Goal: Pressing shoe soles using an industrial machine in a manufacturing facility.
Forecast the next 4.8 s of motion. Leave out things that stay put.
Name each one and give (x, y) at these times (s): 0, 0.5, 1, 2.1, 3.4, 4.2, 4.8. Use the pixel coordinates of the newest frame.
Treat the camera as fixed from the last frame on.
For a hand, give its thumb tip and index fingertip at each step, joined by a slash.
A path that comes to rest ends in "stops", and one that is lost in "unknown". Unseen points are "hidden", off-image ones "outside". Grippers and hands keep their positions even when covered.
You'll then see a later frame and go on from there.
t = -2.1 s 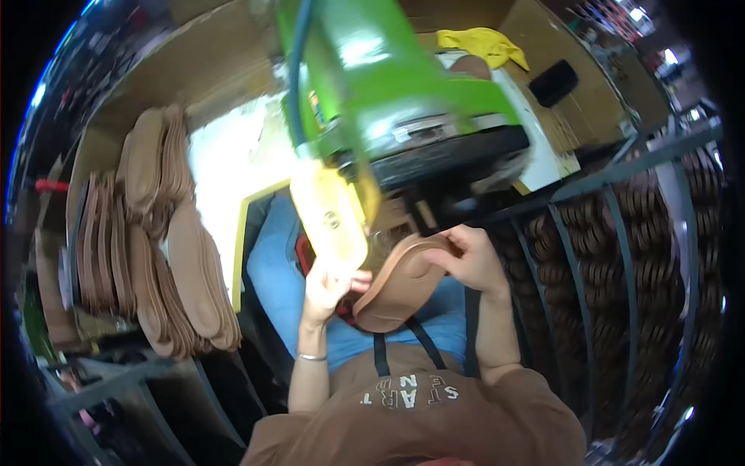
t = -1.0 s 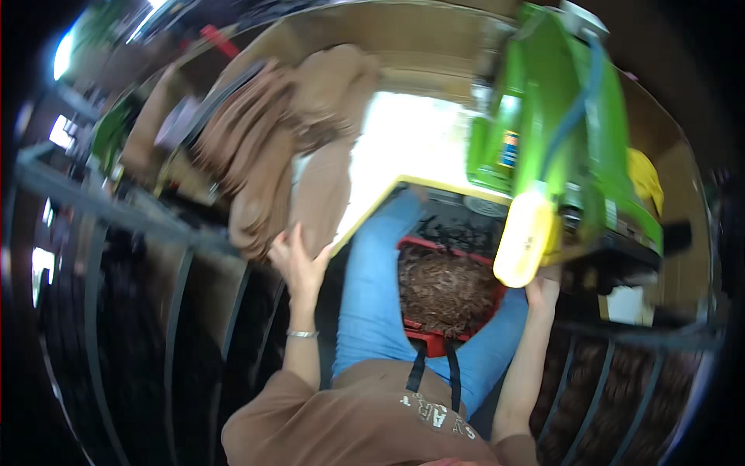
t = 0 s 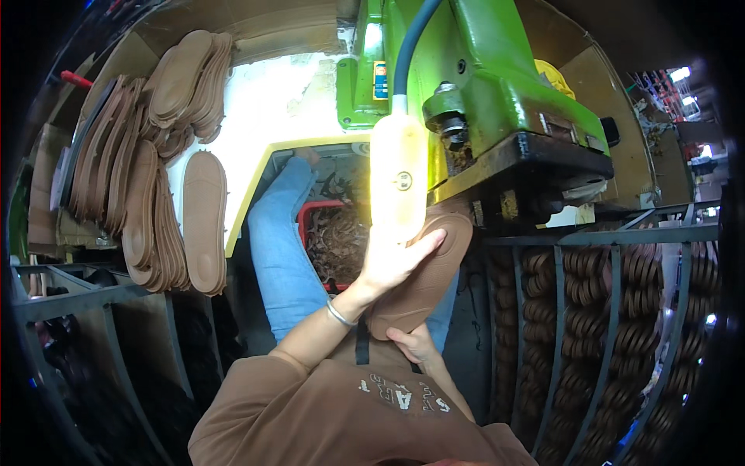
brown shoe sole: (421, 277) (463, 262) (398, 260) (447, 283) (408, 267) (419, 286) (429, 250)
left hand: (438, 236)/(433, 234) (421, 244)/(417, 245) (331, 256)/(326, 234) (414, 253)/(410, 233) (413, 257)/(403, 235) (421, 242)/(421, 228) (364, 239)/(362, 221)
right hand: (391, 333)/(392, 308) (510, 287)/(517, 269) (485, 247)/(493, 223) (493, 320)/(498, 309) (431, 234)/(443, 222) (413, 335)/(412, 316) (503, 234)/(508, 222)

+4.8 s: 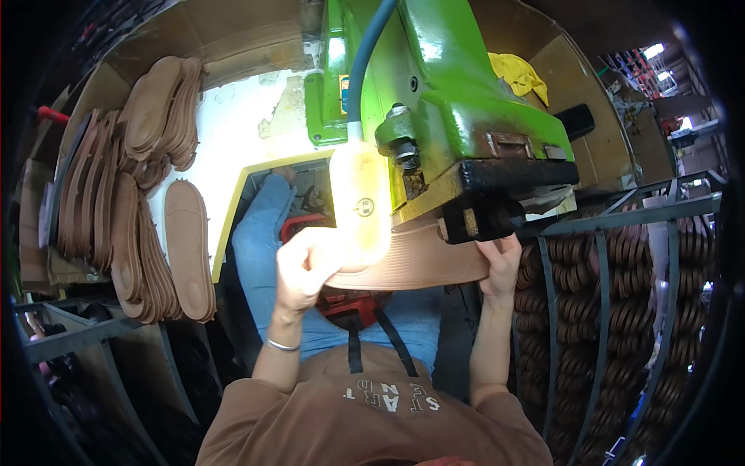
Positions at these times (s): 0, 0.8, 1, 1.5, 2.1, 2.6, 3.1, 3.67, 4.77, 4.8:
brown shoe sole: (407, 259) (387, 275) (457, 250) (513, 104) stops
brown shoe sole: (189, 249) (189, 249) (189, 249) (177, 247) (386, 288) (408, 290) (433, 252) (328, 283) (427, 266) (424, 266)
left hand: (341, 255)/(338, 237) (351, 332)/(345, 325) (273, 281)/(260, 265) (192, 305)/(174, 280) (376, 281)/(373, 250) (399, 263)/(399, 251) (382, 258)/(379, 236) (271, 305)/(270, 287) (374, 265)/(370, 248) (371, 266)/(367, 248)
right hand: (481, 234)/(485, 222) (378, 281)/(405, 251) (436, 262)/(450, 243) (491, 129)/(510, 122) (417, 318)/(419, 298) (418, 344)/(416, 325) (509, 222)/(513, 206) (407, 243)/(411, 210) (503, 261)/(503, 249) (503, 250)/(504, 237)

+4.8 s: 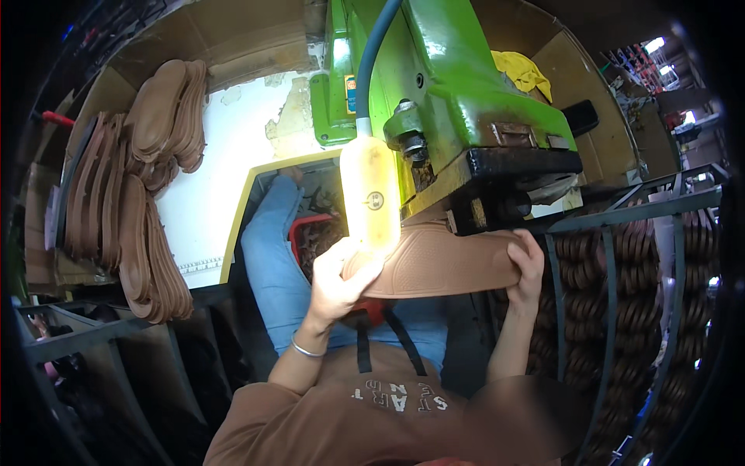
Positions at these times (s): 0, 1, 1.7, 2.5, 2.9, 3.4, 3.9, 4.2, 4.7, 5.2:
brown shoe sole: (433, 263) (403, 279) (478, 100) hidden hidden hidden hidden hidden hidden hidden
brown shoe sole: (133, 242) (133, 242) (137, 238) (350, 277) (437, 278) (447, 273) (407, 254) (354, 266) (381, 264) (343, 274)
left hand: (380, 264)/(376, 247) (404, 328)/(402, 311) (148, 279)/(121, 277) (323, 305)/(293, 247) (437, 259)/(436, 242) (413, 256)/(411, 242) (363, 252)/(359, 235) (286, 268)/(285, 253) (340, 271)/(332, 253) (296, 278)/(283, 263)
right hand: (511, 247)/(511, 234) (380, 244)/(424, 191) (485, 139)/(490, 132) (410, 283)/(405, 260) (422, 328)/(416, 307) (484, 303)/(487, 283) (492, 220)/(497, 200) (436, 243)/(444, 214) (452, 236)/(464, 205) (420, 244)/(423, 213)

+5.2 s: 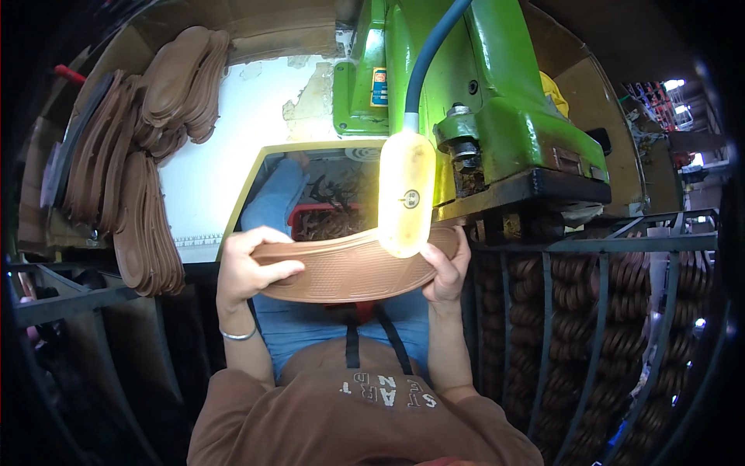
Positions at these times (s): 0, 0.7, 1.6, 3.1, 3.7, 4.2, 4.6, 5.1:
brown shoe sole: (355, 268) (395, 264) (417, 298) (396, 287) (505, 108) (497, 87) hidden hidden
brown shoe sole: (133, 221) (133, 221) (133, 221) (133, 221) (141, 212) (322, 248) (417, 285) (443, 282)
left hand: (300, 265)/(289, 247) (390, 245)/(363, 237) (415, 252)/(413, 243) (379, 336)/(381, 319) (149, 246)/(119, 246) (263, 293)/(244, 262) (419, 266)/(420, 249) (417, 256)/(419, 242)
right hand: (429, 247)/(436, 216) (465, 247)/(479, 220) (397, 356)/(399, 334) (402, 243)/(417, 217) (523, 152)/(511, 140) (405, 246)/(401, 224) (407, 329)/(410, 302) (462, 326)/(468, 299)

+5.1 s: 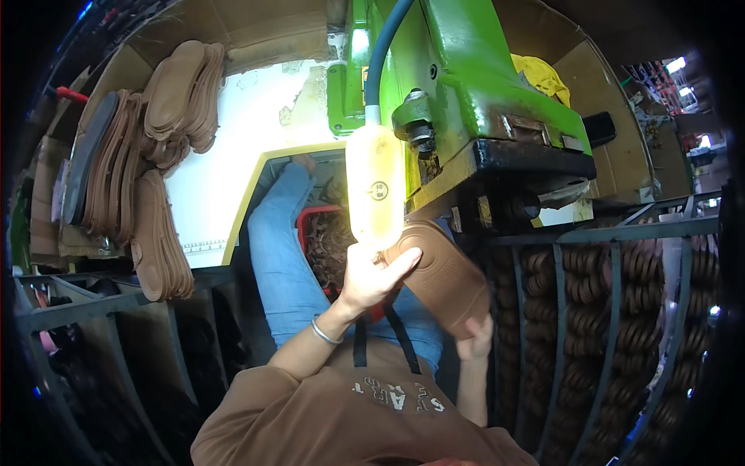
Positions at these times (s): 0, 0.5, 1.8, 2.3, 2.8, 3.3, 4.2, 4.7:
brown shoe sole: (442, 277) (393, 254) (431, 289) (468, 257) (451, 256) (461, 256) (384, 268) (441, 287)
left hand: (413, 252)/(414, 238) (352, 252)/(354, 232) (400, 267)/(399, 245) (425, 259)/(421, 231) (417, 245)/(417, 226) (415, 241)/(411, 236) (343, 255)/(338, 236) (424, 240)/(423, 236)
right hand: (468, 322)/(475, 295) (485, 244)/(496, 227) (469, 338)/(475, 324) (540, 238)/(543, 230) (520, 257)/(520, 240) (539, 237)/(537, 225) (468, 276)/(472, 255) (473, 338)/(469, 320)

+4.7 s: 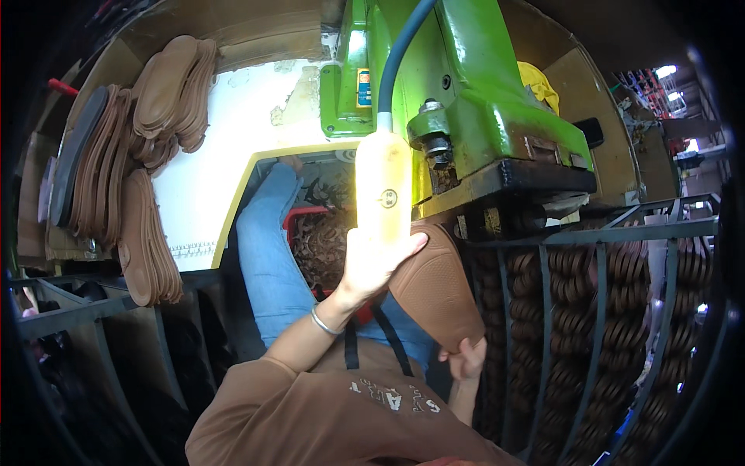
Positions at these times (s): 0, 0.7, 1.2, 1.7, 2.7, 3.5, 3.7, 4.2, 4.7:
brown shoe sole: (436, 289) (352, 259) (373, 284) (389, 284) (533, 150) hidden hidden hidden hidden
brown shoe sole: (165, 84) (165, 84) (165, 84) (165, 84) (179, 83) (412, 286) (411, 291) (459, 257) (357, 255)
left hand: (418, 242)/(417, 238) (270, 240)/(269, 227) (344, 324)/(343, 308) (399, 271)/(395, 248) (185, 104)/(160, 99) (427, 257)/(425, 244) (414, 251)/(414, 239) (407, 256)/(406, 240) (290, 256)/(289, 232)
right hand: (465, 338)/(459, 320) (440, 242)/(435, 217) (393, 240)/(393, 228) (418, 243)/(423, 234) (533, 189)/(532, 176) (386, 331)/(389, 313) (401, 342)/(401, 324) (525, 245)/(528, 234) (448, 236)/(457, 207)

